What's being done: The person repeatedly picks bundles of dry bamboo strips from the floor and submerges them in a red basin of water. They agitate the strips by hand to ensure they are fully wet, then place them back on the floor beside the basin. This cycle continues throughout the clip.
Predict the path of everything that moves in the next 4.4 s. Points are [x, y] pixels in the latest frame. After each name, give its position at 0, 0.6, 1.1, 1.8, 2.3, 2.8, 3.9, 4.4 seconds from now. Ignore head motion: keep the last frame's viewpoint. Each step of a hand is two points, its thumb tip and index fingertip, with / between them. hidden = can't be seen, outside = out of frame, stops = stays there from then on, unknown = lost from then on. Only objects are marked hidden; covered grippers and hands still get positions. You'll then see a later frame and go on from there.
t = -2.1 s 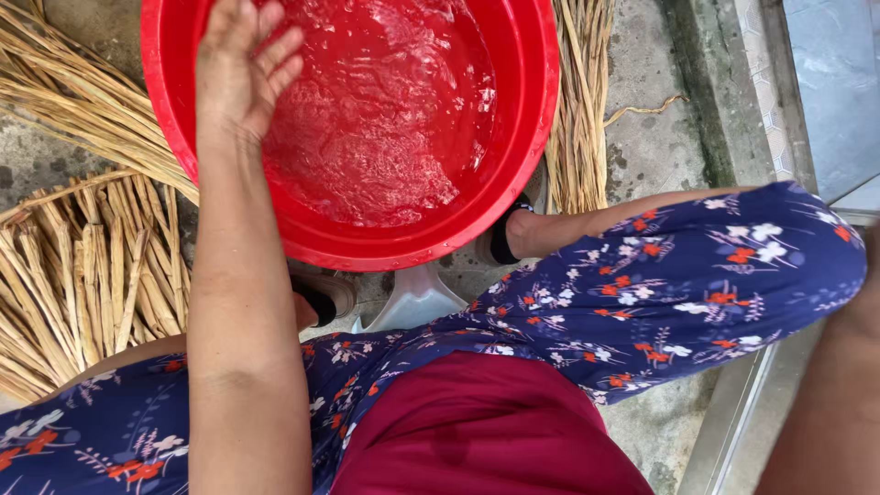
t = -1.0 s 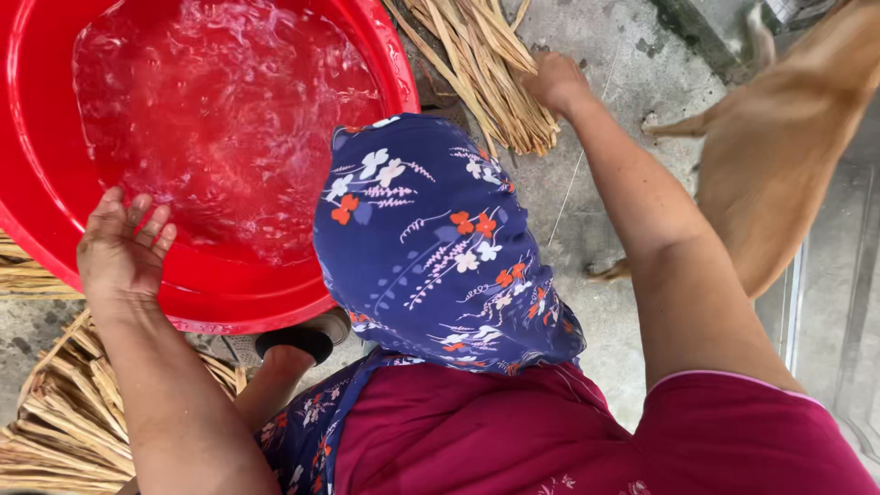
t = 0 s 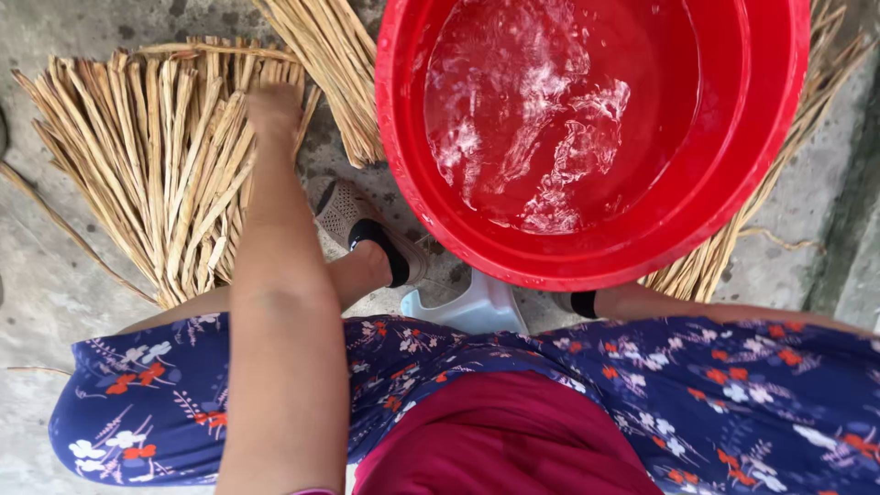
bundle of tan bamboo strips: hidden [312, 52] [280, 33] [274, 31] [254, 42] outside [523, 98] [519, 94]
left hand: [293, 77]/[284, 95] [358, 105]/[328, 109] [309, 77]/[303, 85] [305, 88]/[286, 97] [242, 39]/[253, 25] outside [503, 133]/[523, 144] [499, 124]/[521, 141]
right hand: [818, 137]/[825, 83] [755, 200]/[742, 149] [761, 197]/[761, 154] [770, 204]/[778, 166] [732, 140]/[739, 94] [582, 124]/[583, 94] [512, 147]/[494, 156] [505, 148]/[500, 140]

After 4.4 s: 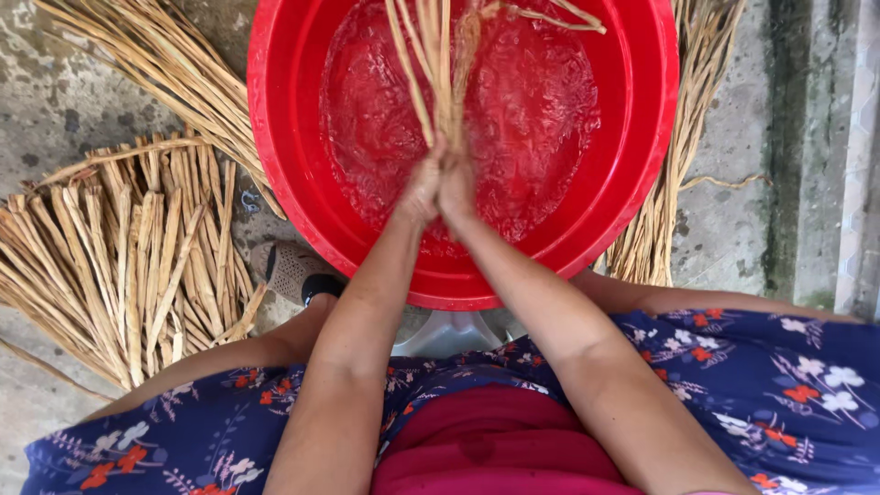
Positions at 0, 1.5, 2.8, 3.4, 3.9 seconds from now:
bundle of tan bamboo strips: [444, 94] [469, 114] [414, 111] [412, 110] [433, 143]
left hand: [431, 128]/[460, 137] [447, 121]/[471, 130] [417, 113]/[448, 123] [428, 112]/[449, 110] [446, 150]/[438, 156]
right hand: [444, 149]/[440, 140] [452, 119]/[444, 121] [420, 128]/[428, 112] [430, 125]/[431, 101] [496, 108]/[503, 106]

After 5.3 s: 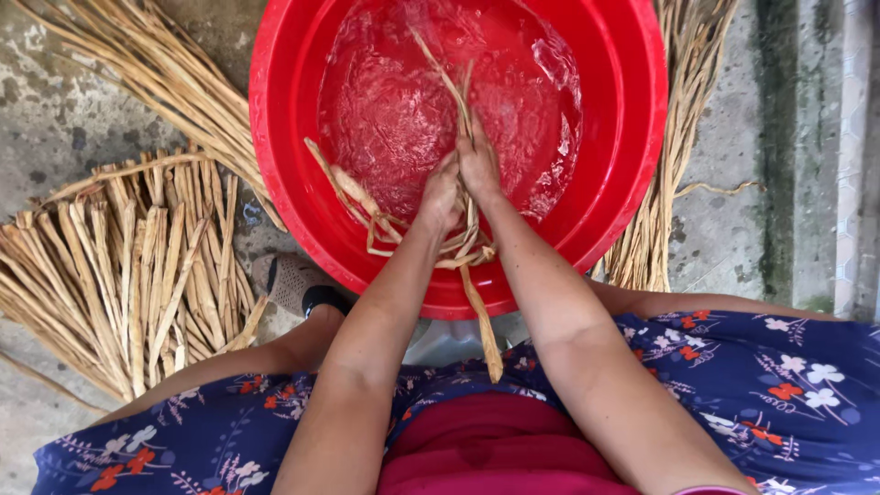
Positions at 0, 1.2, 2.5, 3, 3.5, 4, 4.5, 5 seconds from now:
bundle of tan bamboo strips: [465, 186] [430, 114] [442, 130] [440, 124] [436, 123] [429, 113] [443, 114] [433, 110]
left hand: [457, 149]/[470, 143] [420, 135]/[437, 145] [444, 186]/[437, 178] [446, 168]/[429, 162] [437, 173]/[409, 154] [432, 180]/[413, 164] [452, 202]/[444, 194] [435, 191]/[426, 191]
right hand: [461, 124]/[472, 102] [417, 159]/[423, 134] [485, 141]/[480, 140] [471, 170]/[471, 168] [497, 120]/[503, 104] [498, 108]/[490, 90] [463, 181]/[466, 175] [452, 203]/[460, 204]

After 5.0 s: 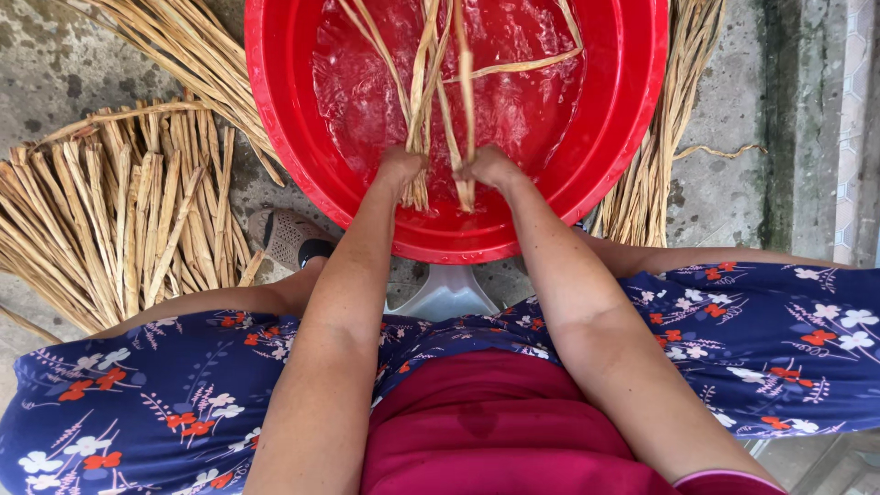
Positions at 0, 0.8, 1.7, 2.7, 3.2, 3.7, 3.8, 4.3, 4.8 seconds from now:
bundle of tan bamboo strips: [433, 83] [439, 61] [441, 46] [438, 73] [478, 132] [461, 96] [493, 122] [417, 56] [508, 136]
left hand: [435, 164]/[426, 167] [454, 163]/[447, 170] [443, 151]/[444, 167] [406, 157]/[402, 170] [404, 186]/[408, 169] [439, 204]/[434, 206] [452, 212]/[442, 209] [378, 155]/[380, 166] [478, 222]/[457, 197]
right hand: [452, 177]/[460, 179] [451, 155]/[446, 155] [436, 117]/[452, 123] [383, 116]/[379, 125] [589, 54]/[561, 45] [444, 113]/[436, 117] [490, 94]/[483, 96] [402, 86]/[394, 97] [530, 71]/[520, 65]

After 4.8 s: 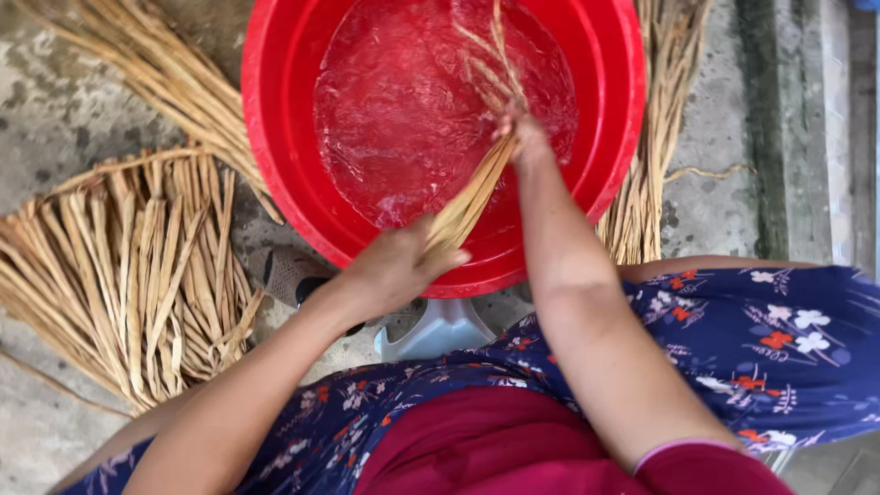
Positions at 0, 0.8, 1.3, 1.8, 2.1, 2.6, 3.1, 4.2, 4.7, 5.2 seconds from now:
bundle of tan bamboo strips: [492, 165] [399, 72] [399, 80] [476, 156] [412, 102] [491, 167] [398, 77] [492, 172] [438, 72] [450, 70]
left hand: [463, 251]/[444, 227] [404, 203]/[394, 190] [435, 190]/[434, 200] [435, 265]/[415, 257] [381, 189]/[384, 211] [416, 258]/[399, 264] [400, 200]/[395, 190] [420, 285]/[399, 279] [395, 187]/[386, 177] [433, 170]/[428, 175]
right hand: [512, 101]/[503, 96] [413, 157]/[423, 136] [409, 161]/[429, 148] [488, 95]/[473, 94] [400, 119]/[379, 124] [571, 91]/[548, 87] [398, 164]/[407, 147] [542, 84]/[525, 84] [406, 156]/[417, 155] [435, 156]/[427, 166]

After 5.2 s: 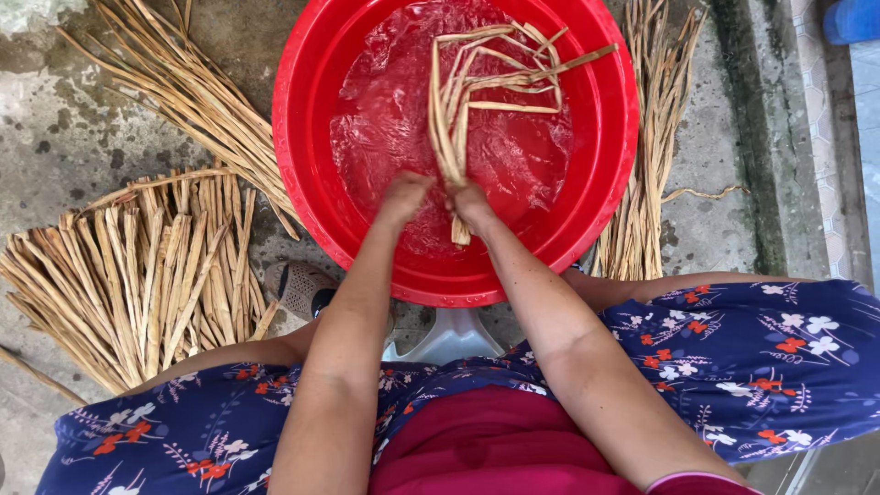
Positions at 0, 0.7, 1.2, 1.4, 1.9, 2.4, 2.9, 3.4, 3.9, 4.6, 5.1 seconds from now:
bundle of tan bamboo strips: [457, 99] [455, 190] outside [740, 131] [659, 187] hidden hidden hidden hidden hidden hidden
bundle of tan bamboo strips: hidden hidden hidden hidden hidden hidden hidden hidden [242, 141] [226, 148] [207, 130]
left hand: [441, 189]/[436, 194] [353, 98]/[356, 98] [360, 63]/[362, 56] [369, 112]/[373, 106] [356, 141]/[359, 137] [353, 151]/[354, 146] [228, 86]/[236, 81] [273, 188]/[270, 206] [315, 178]/[274, 192] [277, 193]/[264, 203] [264, 189]/[257, 187]
right hand: [443, 177]/[435, 186] [550, 254]/[567, 261] outside [723, 192]/[724, 202] [660, 234]/[662, 241] [625, 261]/[639, 255] [699, 218]/[711, 190] [619, 178]/[593, 113] [644, 189]/[621, 135] [652, 161]/[639, 113] [648, 152]/[645, 109]

